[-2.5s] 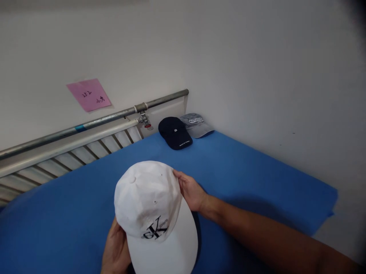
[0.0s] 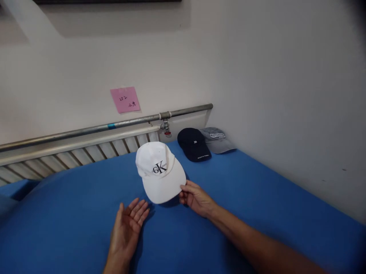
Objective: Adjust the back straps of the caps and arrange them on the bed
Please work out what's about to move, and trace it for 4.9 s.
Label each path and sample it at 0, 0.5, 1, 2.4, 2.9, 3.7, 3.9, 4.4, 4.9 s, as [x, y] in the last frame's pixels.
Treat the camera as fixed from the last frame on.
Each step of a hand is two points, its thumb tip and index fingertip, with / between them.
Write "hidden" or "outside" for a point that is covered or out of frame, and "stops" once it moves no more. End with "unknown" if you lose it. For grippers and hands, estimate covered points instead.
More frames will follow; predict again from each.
white cap with CK logo: [160, 171] [167, 148] [168, 148] [168, 152] stops
off-white cap with brass buckle: outside outside outside outside outside outside [36, 228] [165, 163] [166, 228]
left hand: [126, 203]/[137, 198] [134, 202]/[146, 201] [135, 199]/[145, 202] [141, 198]/[148, 201] [80, 238]/[86, 237] outside [42, 264]/[49, 269] [137, 206]/[138, 203] [127, 202]/[124, 191]
right hand: [179, 186]/[180, 184] [176, 160]/[178, 159] [176, 158]/[179, 158] [178, 187]/[174, 183] [161, 213]/[159, 213] [163, 215]/[160, 216] [165, 215]/[163, 216] [191, 187]/[190, 169] [176, 209]/[180, 208]

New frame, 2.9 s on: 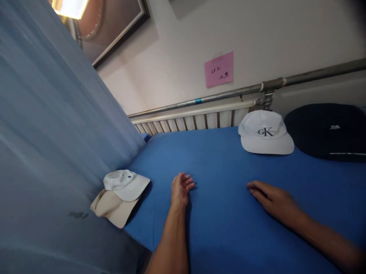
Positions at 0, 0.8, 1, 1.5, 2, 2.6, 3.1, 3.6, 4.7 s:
off-white cap with brass buckle: [126, 183] [134, 175] [155, 158] [254, 147] [240, 208] [244, 207] [242, 208] [238, 207] [234, 207]
left hand: [181, 172]/[183, 174] [150, 178]/[151, 181] [169, 173]/[170, 177] [229, 169]/[228, 168] [216, 164]/[212, 155] [265, 237]/[270, 236] [249, 207]/[247, 203] [245, 196]/[239, 194] [236, 187]/[236, 189]
right hand: [249, 189]/[244, 188] [252, 191]/[246, 191] [255, 192]/[251, 192] [317, 180]/[317, 159] [277, 193]/[283, 195] [294, 217]/[285, 196] outside/[295, 258] [255, 192]/[255, 197] [253, 195]/[253, 203]

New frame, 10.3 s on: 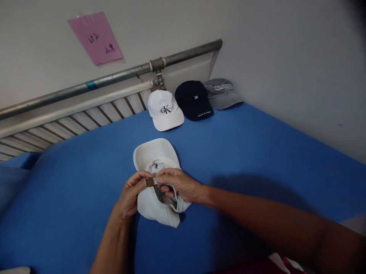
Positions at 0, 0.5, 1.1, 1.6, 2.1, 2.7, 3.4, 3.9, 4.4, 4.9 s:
left hand: [150, 180]/[150, 177] [152, 179]/[150, 176] [152, 180]/[151, 179] [151, 187]/[149, 181] [151, 183]/[149, 181] [154, 191]/[152, 179] [152, 183]/[151, 180] [150, 185]/[149, 181] [150, 188]/[149, 185] [153, 192]/[152, 188]
right hand: [155, 178]/[159, 181] [154, 179]/[158, 181] [157, 181]/[157, 183] [158, 181]/[158, 180] [159, 181]/[159, 179] [158, 181]/[159, 179] [160, 182]/[159, 178] [161, 184]/[161, 177] [163, 187]/[162, 179] [164, 193]/[161, 183]

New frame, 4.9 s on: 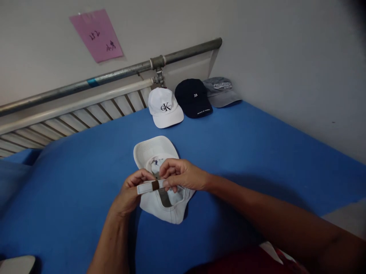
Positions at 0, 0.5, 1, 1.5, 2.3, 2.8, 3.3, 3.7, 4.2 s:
off-white cap with brass buckle: [161, 180] [161, 180] [161, 181] [157, 183] stops
left hand: [153, 185]/[152, 181] [155, 186]/[154, 181] [148, 181]/[152, 175] [137, 177]/[145, 176] [143, 181]/[149, 179] [148, 195]/[154, 183] [152, 192]/[156, 177] [153, 189]/[155, 188] [152, 188]/[156, 180]
right hand: [163, 185]/[161, 176] [165, 186]/[162, 177] [168, 178]/[165, 171] [161, 182]/[159, 178] [156, 188]/[162, 186] [159, 186]/[163, 185] [159, 188]/[154, 188] [159, 188]/[158, 187] [158, 186]/[158, 185]

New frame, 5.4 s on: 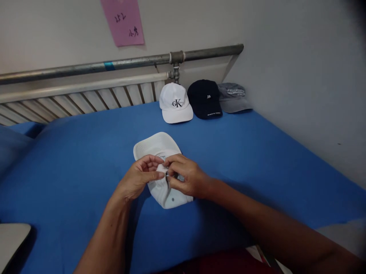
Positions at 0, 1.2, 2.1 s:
left hand: [165, 175]/[162, 161] [163, 175]/[160, 164] [162, 183]/[163, 175]
right hand: [170, 176]/[171, 180] [169, 177]/[168, 173] [170, 178]/[172, 177]

